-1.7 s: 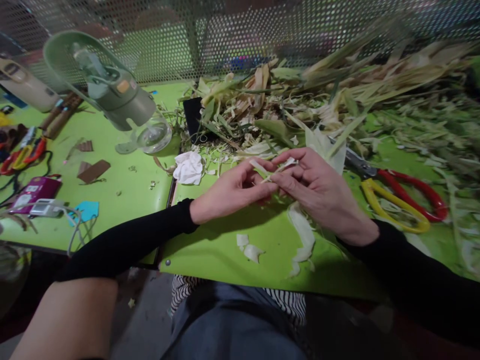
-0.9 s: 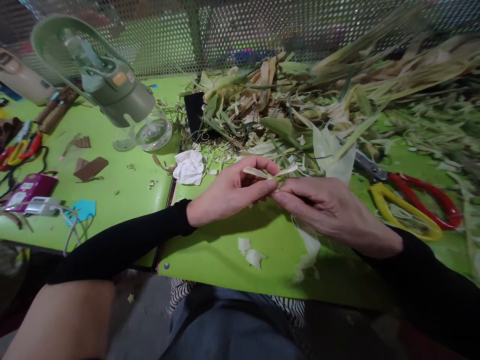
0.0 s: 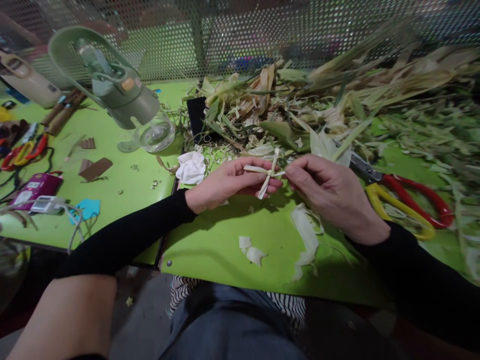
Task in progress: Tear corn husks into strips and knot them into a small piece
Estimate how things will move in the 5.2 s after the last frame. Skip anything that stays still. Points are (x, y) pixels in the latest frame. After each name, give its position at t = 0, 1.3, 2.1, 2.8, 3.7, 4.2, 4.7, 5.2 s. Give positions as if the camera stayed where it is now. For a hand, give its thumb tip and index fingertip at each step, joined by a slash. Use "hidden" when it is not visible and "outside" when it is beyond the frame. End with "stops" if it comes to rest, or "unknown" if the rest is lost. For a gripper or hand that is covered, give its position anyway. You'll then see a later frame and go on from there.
small knotted corn husk strip: (269, 173) (277, 163) (275, 169) (266, 145) (267, 144) (269, 146) (270, 145) (265, 157)
left hand: (270, 174)/(272, 171) (264, 174)/(271, 163) (279, 174)/(274, 179) (270, 149)/(266, 141) (275, 147)/(263, 143) (279, 147)/(266, 143) (270, 152)/(266, 138) (264, 164)/(262, 162)
right hand: (278, 168)/(287, 183) (280, 176)/(274, 177) (281, 168)/(283, 167) (273, 151)/(270, 152) (271, 146)/(275, 145) (280, 158)/(268, 157) (273, 155)/(267, 157) (273, 161)/(262, 162)

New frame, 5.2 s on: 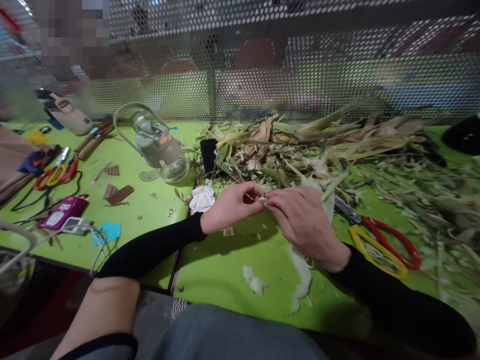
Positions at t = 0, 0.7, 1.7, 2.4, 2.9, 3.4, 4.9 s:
small knotted corn husk strip: (263, 200) (266, 197) (268, 198) (260, 202) (266, 193) (277, 204) (265, 198)
left hand: (263, 205)/(261, 203) (269, 201)/(267, 200) (275, 196)/(267, 193) (270, 211)/(272, 205) (277, 195)/(261, 191) (275, 206)/(267, 199) (275, 200)/(271, 196)
right hand: (270, 205)/(261, 205) (271, 197)/(271, 200) (270, 198)/(270, 196) (274, 199)/(288, 221) (265, 200)/(263, 192) (276, 202)/(275, 200) (271, 209)/(261, 209)

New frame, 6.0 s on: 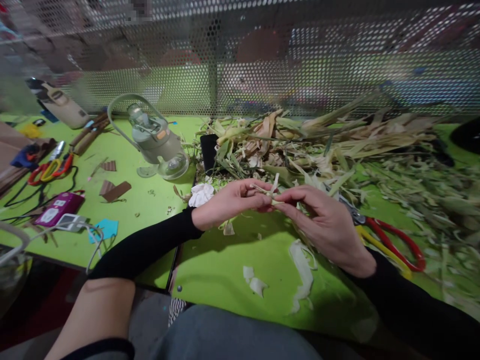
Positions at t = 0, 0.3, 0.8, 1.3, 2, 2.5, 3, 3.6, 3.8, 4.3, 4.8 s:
small knotted corn husk strip: (271, 193) (272, 196) (272, 197) (267, 191) (270, 205) (269, 198) (267, 201) (272, 199) (271, 199) stops
left hand: (276, 198)/(274, 191) (276, 208)/(276, 195) (281, 208)/(274, 197) (273, 192)/(266, 187) (278, 219)/(275, 212) (287, 202)/(274, 205) (285, 206)/(273, 204) (278, 205)/(274, 200) (277, 203)/(276, 197) (276, 196)/(272, 192) (274, 200)/(271, 196)
right hand: (274, 201)/(273, 203) (273, 198)/(276, 206) (273, 196)/(275, 203) (276, 204)/(272, 195) (273, 201)/(266, 201) (273, 196)/(274, 199) (276, 205)/(264, 203) (275, 196)/(277, 193) (273, 200)/(273, 193) (275, 202)/(270, 203) (272, 210)/(260, 208)

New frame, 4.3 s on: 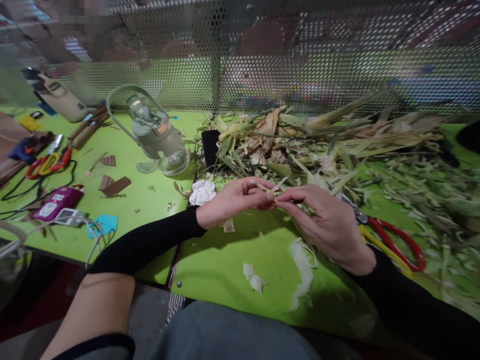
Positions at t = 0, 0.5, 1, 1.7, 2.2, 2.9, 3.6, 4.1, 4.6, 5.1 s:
small knotted corn husk strip: (272, 192) (270, 194) (277, 195) (272, 196) (272, 190) (269, 203) (278, 217) (274, 221) (268, 211) (263, 217)
left hand: (280, 194)/(275, 189) (277, 197)/(273, 193) (293, 212)/(278, 203) (290, 208)/(277, 199) (290, 200)/(279, 198) (278, 213)/(286, 221) (284, 216)/(285, 226) (275, 225)/(280, 228) (267, 217)/(273, 220) (265, 223)/(272, 220)
right hand: (279, 200)/(273, 201) (275, 208)/(263, 205) (274, 194)/(282, 184) (277, 202)/(268, 202) (280, 200)/(266, 197) (272, 201)/(266, 201) (282, 214)/(284, 222) (279, 221)/(276, 227) (268, 215)/(265, 221) (265, 216)/(265, 221)

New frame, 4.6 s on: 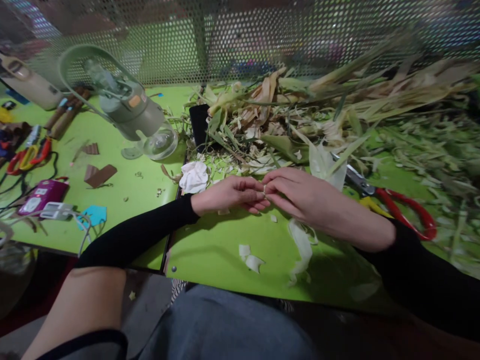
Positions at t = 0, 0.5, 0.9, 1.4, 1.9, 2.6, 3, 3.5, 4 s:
left hand: (264, 196)/(271, 198) (263, 202)/(270, 199) (262, 200)/(271, 195) (264, 199)/(267, 195) (264, 191)/(268, 191) stops
right hand: (265, 192)/(263, 200) (262, 195)/(263, 200) (262, 190)/(263, 197) (263, 192)/(262, 197) (267, 188)/(265, 195) (265, 185)/(259, 191) (267, 185)/(262, 192) (266, 189)/(265, 195) (267, 188)/(268, 189)

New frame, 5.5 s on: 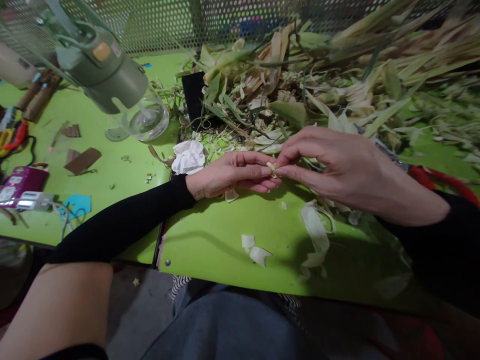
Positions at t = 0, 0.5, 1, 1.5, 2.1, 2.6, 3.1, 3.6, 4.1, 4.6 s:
left hand: (271, 172)/(278, 169) (265, 164)/(275, 161) (268, 167)/(276, 163) (269, 167)/(278, 164) (269, 167)/(273, 161) (269, 166)/(274, 162) (274, 170)/(279, 165) (275, 170)/(278, 162) (271, 166)/(275, 163) (276, 170)/(278, 165)
right hand: (274, 165)/(278, 175) (277, 158)/(274, 164) (270, 161)/(272, 163) (274, 160)/(275, 170) (268, 162)/(278, 155) (264, 158)/(281, 152) (268, 170)/(281, 163) (268, 166)/(282, 160) (270, 164)/(274, 169) (275, 164)/(274, 173)

